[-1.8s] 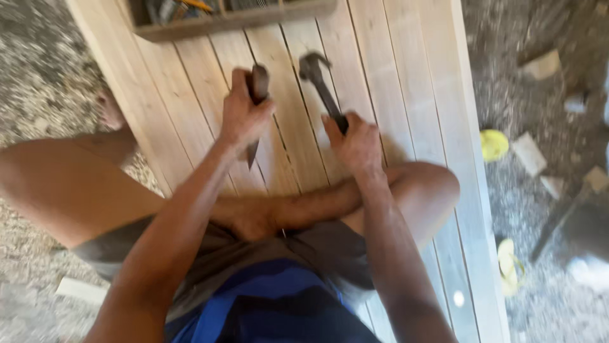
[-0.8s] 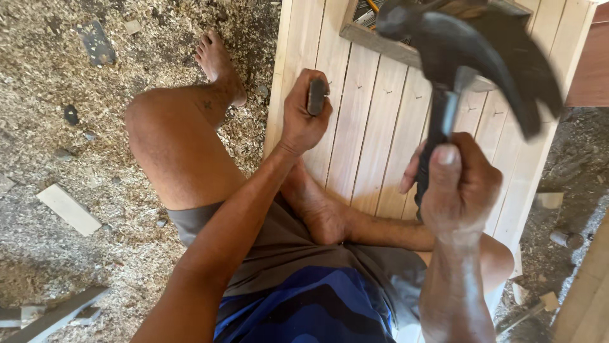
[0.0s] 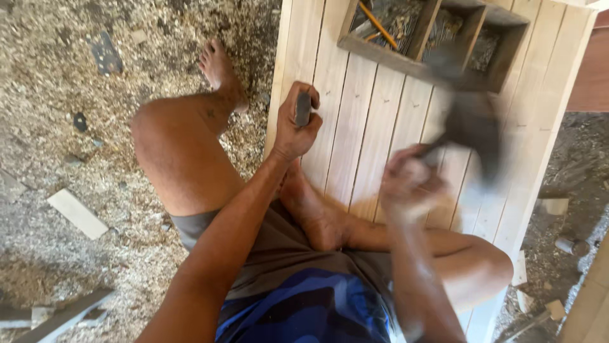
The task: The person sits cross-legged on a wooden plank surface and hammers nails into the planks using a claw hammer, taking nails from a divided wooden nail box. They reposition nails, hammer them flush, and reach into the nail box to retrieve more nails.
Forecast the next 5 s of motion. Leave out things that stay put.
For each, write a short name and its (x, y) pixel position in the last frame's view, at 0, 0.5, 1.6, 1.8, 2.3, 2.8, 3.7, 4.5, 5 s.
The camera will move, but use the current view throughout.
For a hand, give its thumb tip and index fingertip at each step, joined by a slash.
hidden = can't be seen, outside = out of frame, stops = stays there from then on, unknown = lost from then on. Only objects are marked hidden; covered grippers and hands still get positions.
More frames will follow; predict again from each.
black claw hammer: (445, 141) (363, 118) (363, 172) (386, 175) (377, 161) (378, 126) (422, 145) (585, 173) (606, 178)
reddish-brown wooden block: (302, 110) (305, 109) (314, 111) (319, 106) (337, 103) (334, 111) (388, 117) (578, 96) (573, 107)
left hand: (312, 119)/(314, 104) (314, 118)/(316, 104) (333, 119)/(333, 107) (335, 118)/(339, 104) (351, 119)/(353, 108) (345, 125)/(347, 111) (405, 140)/(403, 117) (581, 113)/(589, 99) (563, 114)/(564, 111)
right hand: (405, 150)/(396, 154) (354, 134)/(362, 144) (362, 200)/(374, 209) (379, 200)/(388, 210) (388, 190)/(400, 192) (381, 145)/(392, 155) (421, 166)/(417, 188) (574, 186)/(535, 197) (594, 196)/(557, 198)

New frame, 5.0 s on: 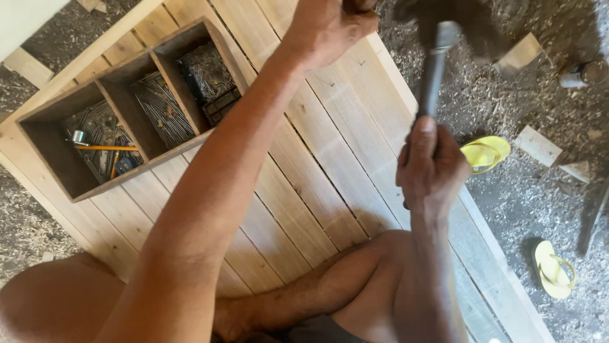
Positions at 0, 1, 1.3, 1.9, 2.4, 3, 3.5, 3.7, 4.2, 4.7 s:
black claw hammer: (431, 81) (586, 70) (388, 91) (418, 98) (482, 84) (594, 93) (422, 118) (362, 114) (360, 117) (359, 109)
reddish-brown wooden block: (360, 6) (354, 13) (352, 3) (352, 1) (361, 21) outside outside outside (342, 0) (321, 32)
left hand: (363, 19)/(352, 22) (364, 22)/(354, 14) (362, 18)/(356, 1) (367, 31)/(358, 14) (379, 29)/(368, 20) (374, 15)/outside (383, 29)/outside (386, 11)/outside (357, 21)/outside (336, 64)/(331, 24)
right hand: (429, 120)/(409, 138) (522, 123)/(482, 144) (405, 113)/(411, 132) (407, 131)/(408, 145) (453, 125)/(440, 144) (528, 149)/(484, 164) (398, 151)/(400, 165) (366, 140)/(381, 158) (358, 138)/(372, 156) (360, 132)/(369, 158)

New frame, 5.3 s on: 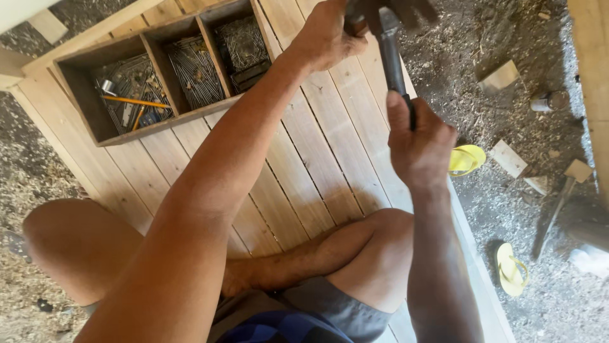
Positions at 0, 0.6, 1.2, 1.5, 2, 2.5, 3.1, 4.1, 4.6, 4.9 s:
black claw hammer: (392, 62) (448, 45) (387, 125) (379, 110) (370, 125) (347, 121) (416, 103) (385, 148) (320, 132) (333, 130)
reddish-brown wooden block: (354, 23) (351, 20) (349, 19) (352, 18) (350, 17) (320, 55) (315, 39) (318, 33) stops
left hand: (362, 46)/(360, 8) (361, 47)/(358, 10) (353, 49)/outside (358, 48)/(353, 9) (362, 44)/outside (338, 75)/(328, 52) (329, 69)/(326, 29) (327, 69)/(321, 15) (327, 61)/(319, 17) (332, 61)/(323, 31)
right hand: (393, 97)/(396, 127) (442, 100)/(425, 133) (373, 139)/(367, 151) (370, 145)/(375, 160) (357, 143)/(366, 154) (344, 143)/(355, 161) (397, 143)/(386, 165) (352, 157)/(357, 166) (326, 151)/(338, 163) (332, 155)/(344, 168)

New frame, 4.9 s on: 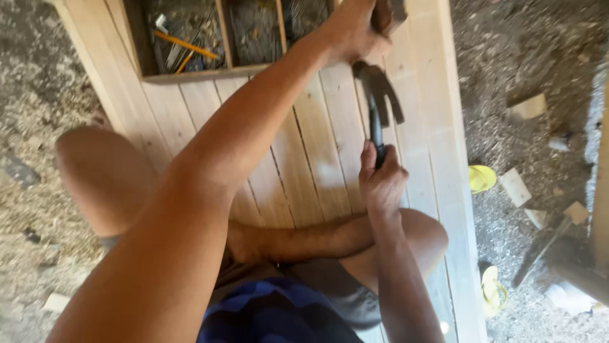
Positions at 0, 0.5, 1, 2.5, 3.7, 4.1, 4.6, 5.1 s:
black claw hammer: (375, 119) (356, 118) (357, 117) (464, 164) (334, 125) (310, 129) (265, 131) (270, 133)
reddish-brown wooden block: (386, 17) (315, 37) (298, 21) (342, 30) (284, 42) (188, 81) (190, 85) (195, 89)
divided wooden nail box: (233, 33) (233, 33) (222, 29) stops
left hand: (392, 49)/(390, 17) (342, 64)/(332, 45) (317, 48)/(308, 23) (344, 66)/(345, 33) (302, 76)/(297, 49) (219, 100)/(203, 74) (219, 105)/(204, 85) (224, 111)/(210, 94)
right hand: (369, 143)/(376, 159) (352, 140)/(362, 160) (352, 134)/(359, 154) (409, 183)/(395, 180) (327, 142)/(343, 151) (318, 151)/(325, 169) (274, 149)/(287, 165) (274, 151)/(288, 165)

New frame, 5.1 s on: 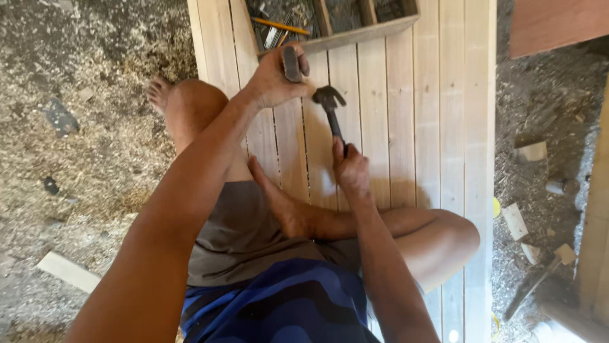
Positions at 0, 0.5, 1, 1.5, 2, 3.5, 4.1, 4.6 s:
black claw hammer: (333, 122) (462, 123) (410, 117) (383, 118) (341, 124) (347, 135) (340, 136) (289, 178)
reddish-brown wooden block: (291, 65) (293, 69) (292, 65) (303, 70) (280, 85) (281, 70) (251, 106) (209, 113)
divided wooden nail box: (330, 17) (330, 17) (330, 17) (330, 17) (330, 17) (287, 58) (273, 73) (230, 125)
left hand: (309, 90)/(303, 72) (307, 91)/(305, 72) (308, 88)/(305, 69) (319, 89)/(317, 63) (303, 95)/(288, 78) (296, 76)/(265, 51) (273, 75)/(251, 59) (219, 129)/(188, 109)
right hand: (334, 138)/(340, 155) (425, 149)/(410, 152) (395, 145)/(390, 153) (377, 138)/(377, 153) (337, 145)/(355, 160) (344, 147)/(349, 170) (333, 146)/(336, 163) (301, 152)/(271, 163)

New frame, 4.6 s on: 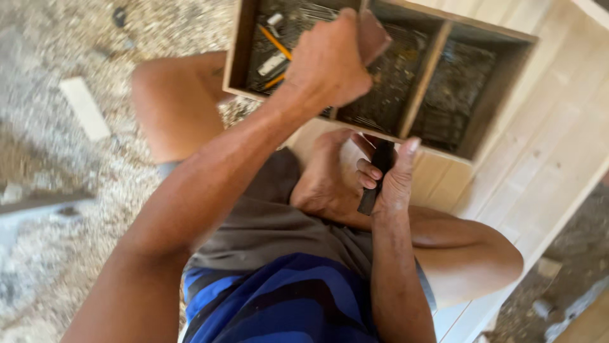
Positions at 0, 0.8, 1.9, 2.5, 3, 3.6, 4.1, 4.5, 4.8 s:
black claw hammer: (382, 157) (234, 147) hidden hidden hidden hidden hidden hidden hidden
reddish-brown wooden block: (364, 46) (109, 58) hidden hidden hidden hidden hidden hidden hidden
divided wooden nail box: (379, 71) (91, 72) hidden hidden hidden hidden hidden hidden hidden
left hand: (361, 69)/(346, 28) (119, 86)/(69, 53) unknown
right hand: (418, 141)/(370, 133) (230, 101)/(224, 120) outside unknown

